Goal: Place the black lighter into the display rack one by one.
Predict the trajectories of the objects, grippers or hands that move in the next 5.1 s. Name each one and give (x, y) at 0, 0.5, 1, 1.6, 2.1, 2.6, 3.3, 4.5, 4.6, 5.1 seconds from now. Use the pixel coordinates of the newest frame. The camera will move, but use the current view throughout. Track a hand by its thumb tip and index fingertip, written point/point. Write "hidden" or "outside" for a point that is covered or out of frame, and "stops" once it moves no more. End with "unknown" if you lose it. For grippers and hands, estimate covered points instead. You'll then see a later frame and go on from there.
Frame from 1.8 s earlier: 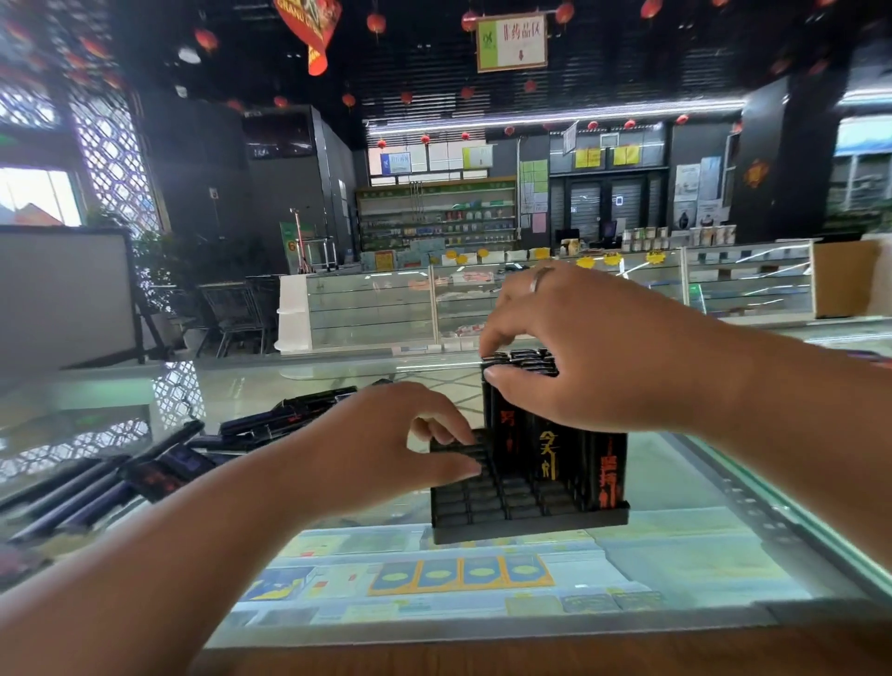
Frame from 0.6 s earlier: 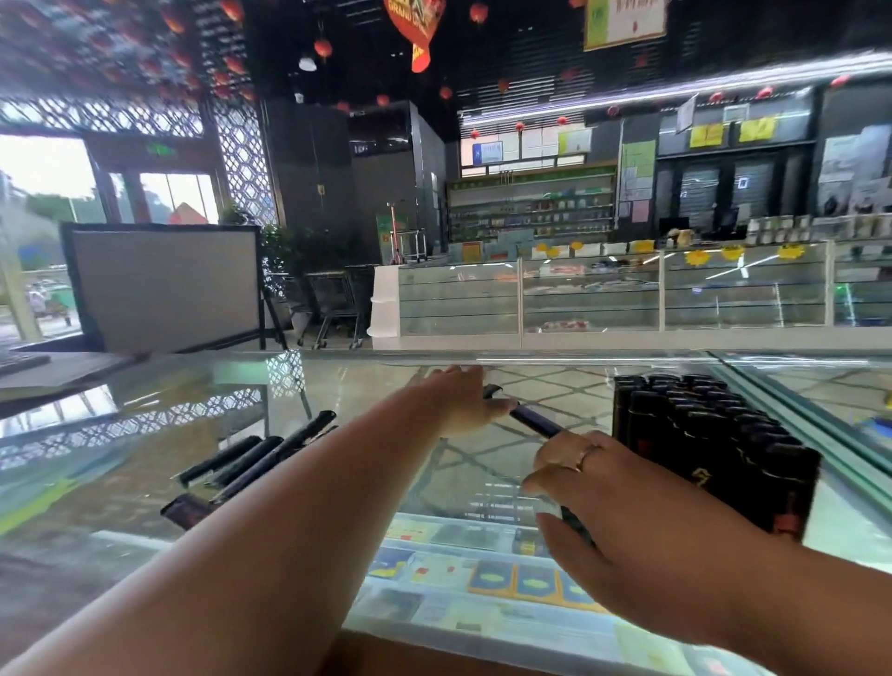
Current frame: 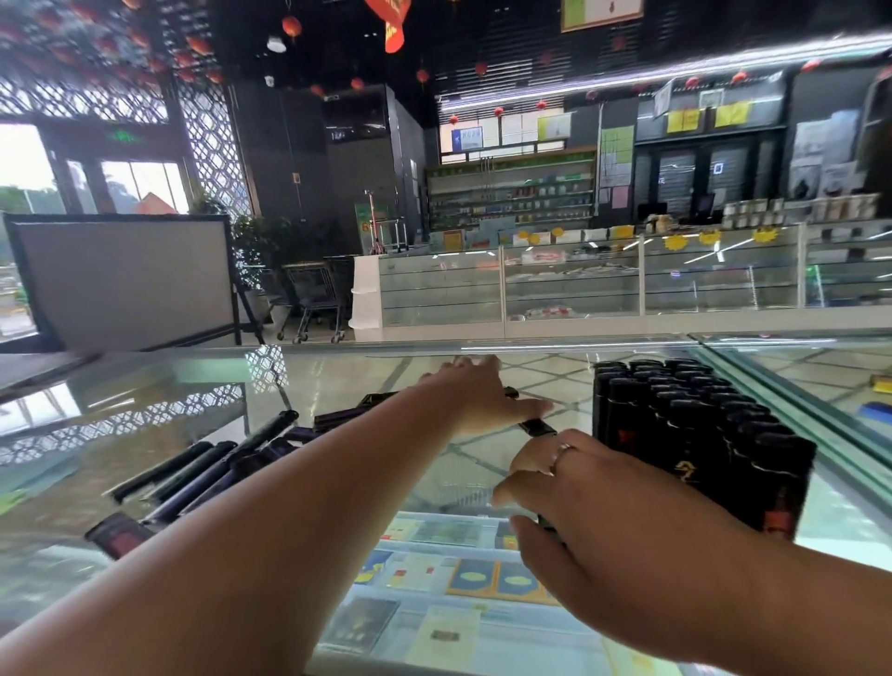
black lighter with purple lettering: hidden (487, 396) (506, 406) (506, 350) (526, 337) (617, 379) (608, 395) (582, 433) (581, 434) (578, 445)
black lighter with green lettering: hidden hidden hidden (483, 329) (481, 337) (541, 371) (518, 398) (512, 417) (510, 410) (505, 395)
black lighter with purple lettering: hidden hidden hidden hidden hidden hidden (523, 415) (516, 432) (515, 425) (473, 373)
left hand: (553, 407)/(496, 364) (509, 424)/(488, 371) (496, 413)/(496, 395) (513, 337)/(521, 343) (523, 331)/(524, 364) (593, 375)/(585, 387) (570, 437)/(550, 414) (547, 455)/(522, 441) (538, 443)/(520, 437) (514, 331)/(531, 343)
right hand: (500, 511)/(473, 489) (502, 507)/(480, 493) (506, 505)/(486, 497) (500, 505)/(483, 489) (569, 422)/(535, 404) (610, 313)/(589, 319) (600, 323)/(585, 328) (565, 381)/(557, 384) (565, 380)/(553, 384) (554, 362)/(564, 359)

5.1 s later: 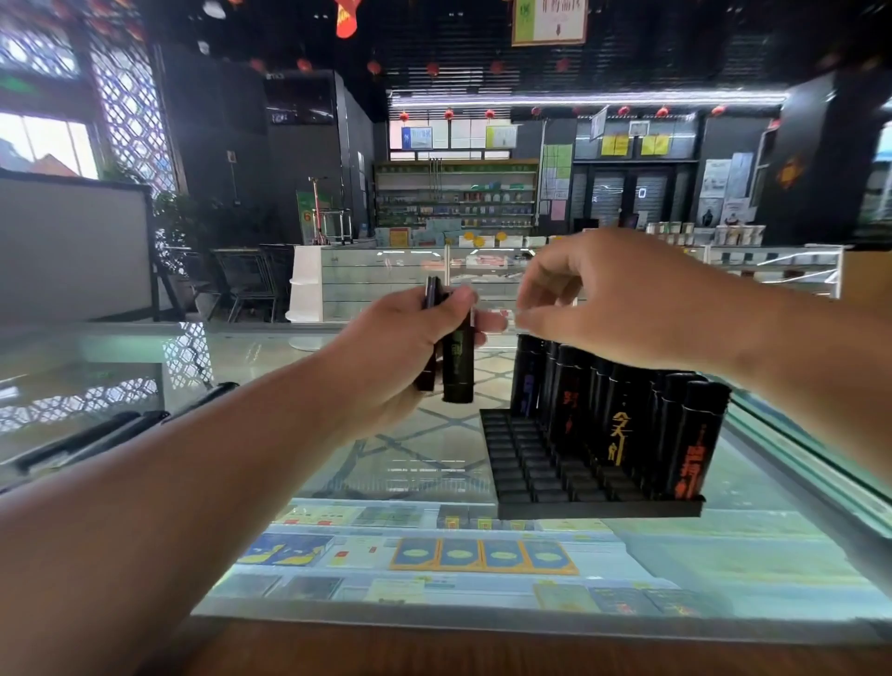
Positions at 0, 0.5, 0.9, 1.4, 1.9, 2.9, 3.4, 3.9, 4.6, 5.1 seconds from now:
black lighter with green lettering: (459, 355) (496, 320) (524, 287) (520, 309) (498, 358) (500, 381) stops
black lighter with purple lettering: (429, 334) (429, 320) (430, 333) (440, 353) (415, 361) (410, 390) (457, 329) (499, 314) (538, 355) (529, 389)
left hand: (470, 295)/(485, 307) (472, 275)/(478, 296) (477, 289)/(487, 306) (484, 317)/(496, 354) (452, 337)/(455, 378) (450, 307)/(474, 363) (462, 274)/(471, 318) (484, 296)/(488, 313) (487, 384)/(479, 405) (506, 433)/(490, 427)
right hand: (507, 320)/(516, 319) (489, 355)/(514, 356) (533, 285)/(530, 288) (528, 300)/(523, 289) (490, 333)/(493, 333) (484, 356)/(492, 353) (488, 317)/(494, 306) (514, 296)/(505, 292) (526, 319)/(539, 318) (508, 361)/(515, 339)

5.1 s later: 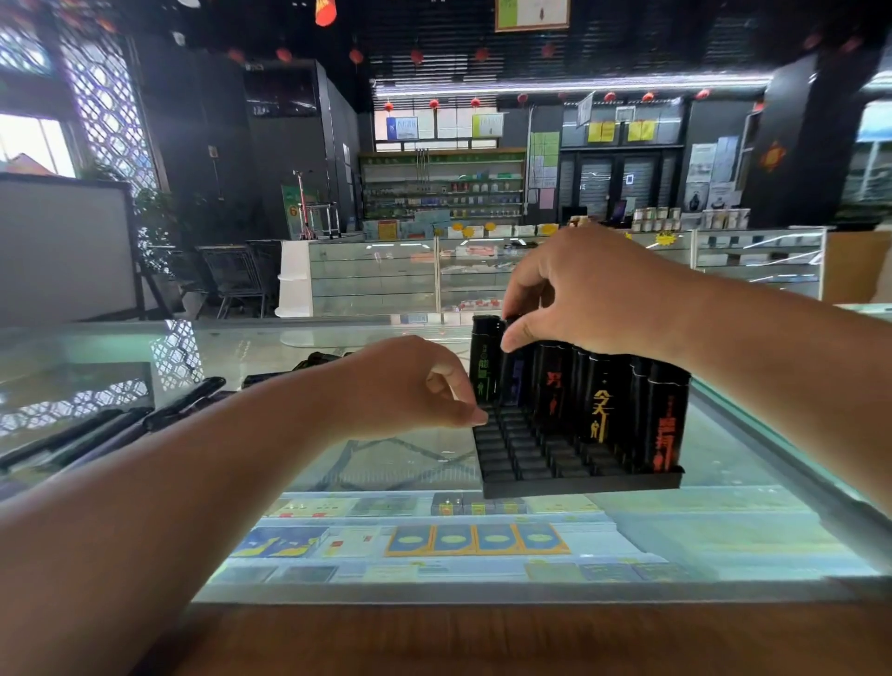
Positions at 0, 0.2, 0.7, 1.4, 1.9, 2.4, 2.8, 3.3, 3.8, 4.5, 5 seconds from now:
black lighter with purple lettering: (511, 371) (513, 366) (509, 365) (499, 349) (499, 349) (499, 349) (499, 349) (499, 349) (499, 349) hidden hidden
black lighter with purple lettering: hidden hidden hidden hidden hidden hidden (282, 414) (410, 303) (463, 310) (516, 363) (518, 372)
black lighter with red lettering: hidden hidden hidden hidden hidden hidden (265, 422) (373, 272) (402, 268) (401, 416) (400, 396)
black lighter with purple lettering: hidden hidden hidden hidden hidden hidden hidden hidden hidden (425, 305) (397, 283)
left hand: (490, 416)/(475, 411) (490, 416)/(475, 411) (479, 409)/(463, 401) (281, 400)/(284, 378) (214, 460)/(202, 372) (265, 434)/(260, 413) (287, 431)/(253, 406) (411, 264)/(384, 320) (436, 237)/(450, 324) (457, 277)/(450, 354) (423, 248)/(429, 324)
right hand: (490, 344)/(496, 322) (499, 325)/(494, 322) (505, 312)/(497, 318) (359, 421)/(344, 361) (288, 472)/(273, 415) (286, 473)/(281, 425) (296, 458)/(296, 411) (417, 282)/(399, 240) (477, 261)/(470, 252) (505, 323)/(486, 317) (492, 320)/(480, 309)

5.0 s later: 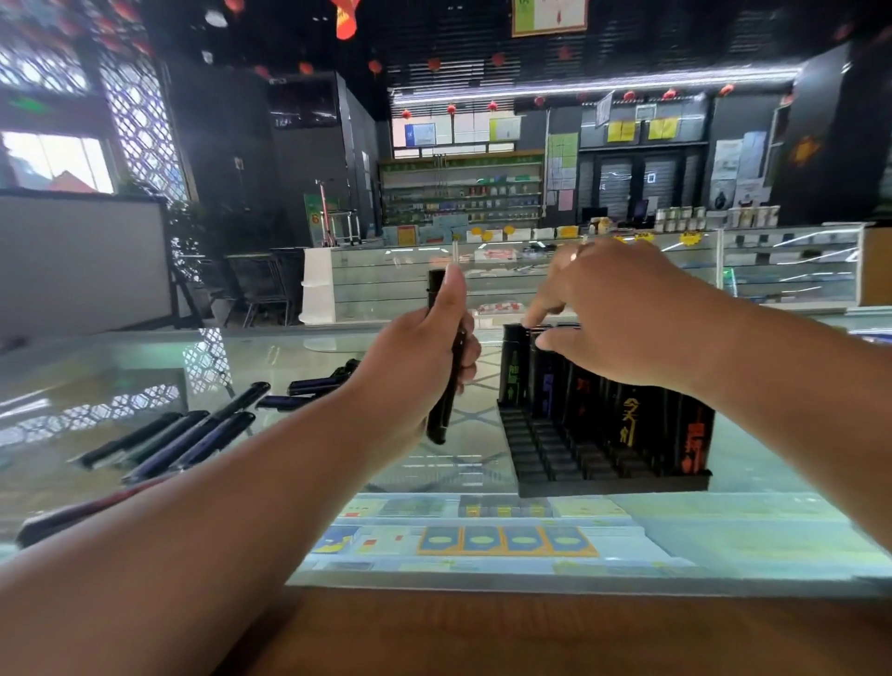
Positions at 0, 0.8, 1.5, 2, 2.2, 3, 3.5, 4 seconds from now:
black lighter with red lettering: (442, 404) (446, 333) (535, 336) (594, 379) (597, 388) stops
black lighter with purple lettering: (438, 300) (376, 270) (486, 329) (510, 369) (513, 375) (498, 376) (501, 387) (505, 382)
left hand: (461, 266)/(467, 337) (403, 231)/(419, 308) (514, 315)/(518, 375) (547, 363)/(531, 412) (562, 373)/(527, 421) (507, 341)/(537, 381) (515, 347)/(545, 388) (518, 340)/(552, 384)
right hand: (526, 332)/(514, 321) (471, 359)/(489, 385) (533, 280)/(522, 283) (577, 340)/(575, 333) (580, 350)/(576, 343) (584, 347)/(579, 346) (582, 338)/(575, 338) (592, 325)/(567, 336)

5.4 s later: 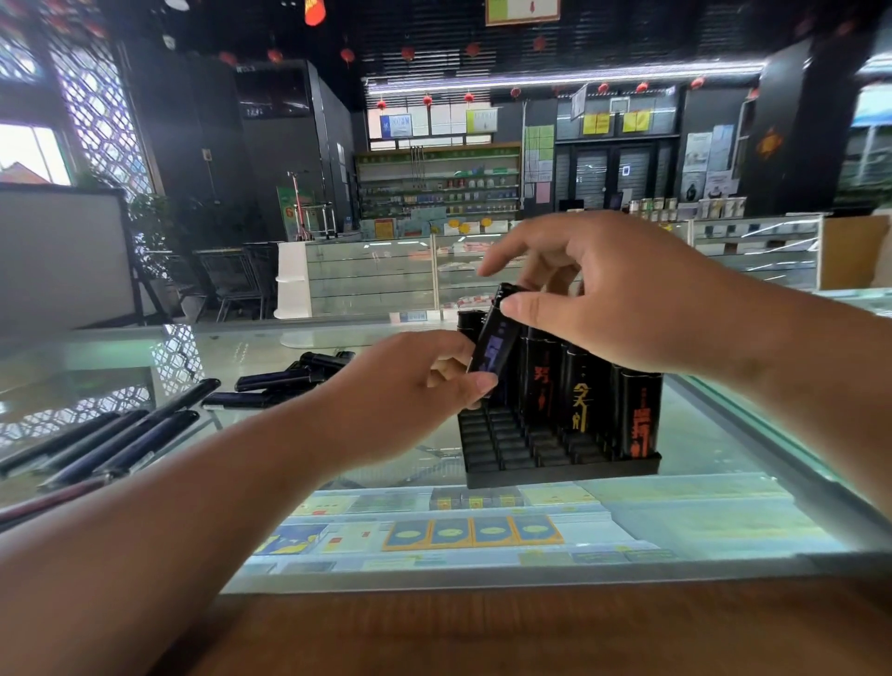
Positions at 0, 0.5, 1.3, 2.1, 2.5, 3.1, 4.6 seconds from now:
black lighter with purple lettering: (495, 344) (504, 356) (500, 381) (497, 367) hidden hidden (488, 331)
left hand: (495, 375)/(497, 384) (506, 394)/(506, 387) (496, 426)/(490, 405) (491, 425)/(486, 407) (422, 387)/(421, 368) (354, 401)/(334, 344) (273, 363)/(263, 372)
right hand: (494, 303)/(475, 286) (501, 338)/(500, 323) (465, 351)/(482, 334) (493, 329)/(474, 304) (454, 332)/(446, 309) (375, 440)/(367, 370) (379, 468)/(363, 407)

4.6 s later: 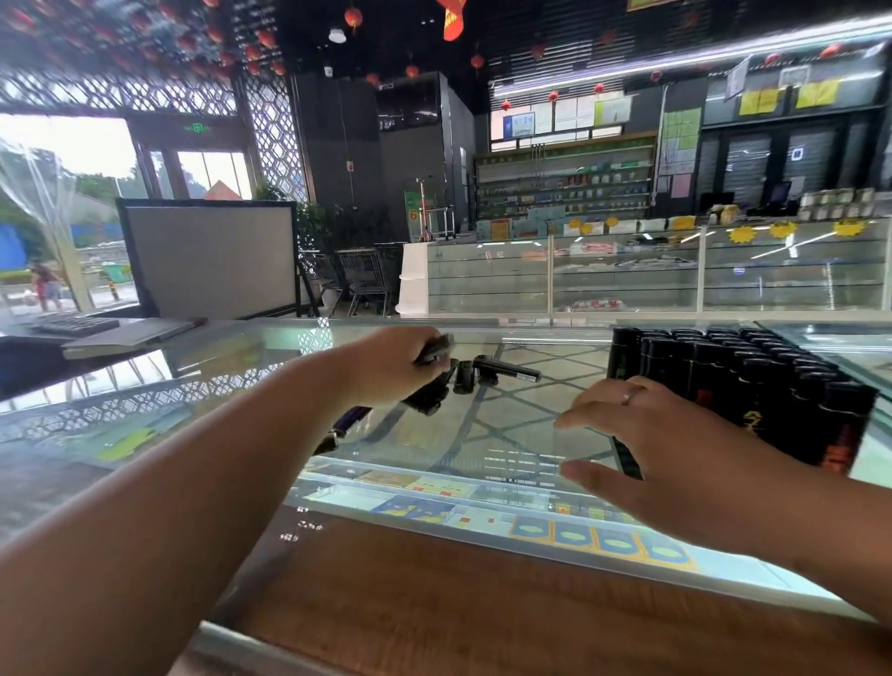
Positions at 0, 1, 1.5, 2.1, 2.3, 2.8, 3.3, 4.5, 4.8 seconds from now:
black lighter with purple lettering: (435, 348) (511, 343) (577, 352) (608, 365) (618, 375) (671, 348) (673, 367) hidden hidden
black lighter with green lettering: hidden (494, 376) (560, 380) (570, 392) (571, 396) (567, 416) (564, 426) (599, 367) (599, 350)
black lighter with red stripe: hidden (492, 310) (528, 321) (544, 328) (554, 331) (564, 351) (564, 358) (539, 331) (525, 328)
left hand: (448, 362)/(441, 370) (522, 311)/(535, 334) (561, 307)/(607, 326) (589, 324)/(617, 348) (604, 328)/(624, 352) (597, 348)/(621, 365) (595, 356)/(619, 374) (598, 327)/(617, 338) (588, 324)/(592, 333)
right hand: (555, 464)/(533, 410) (563, 455)/(542, 404) (570, 409)/(608, 392) (594, 390)/(628, 378) (606, 383)/(626, 319) (650, 324)/(666, 283) (654, 327)/(656, 303) (608, 386)/(604, 347) (616, 386)/(604, 339)

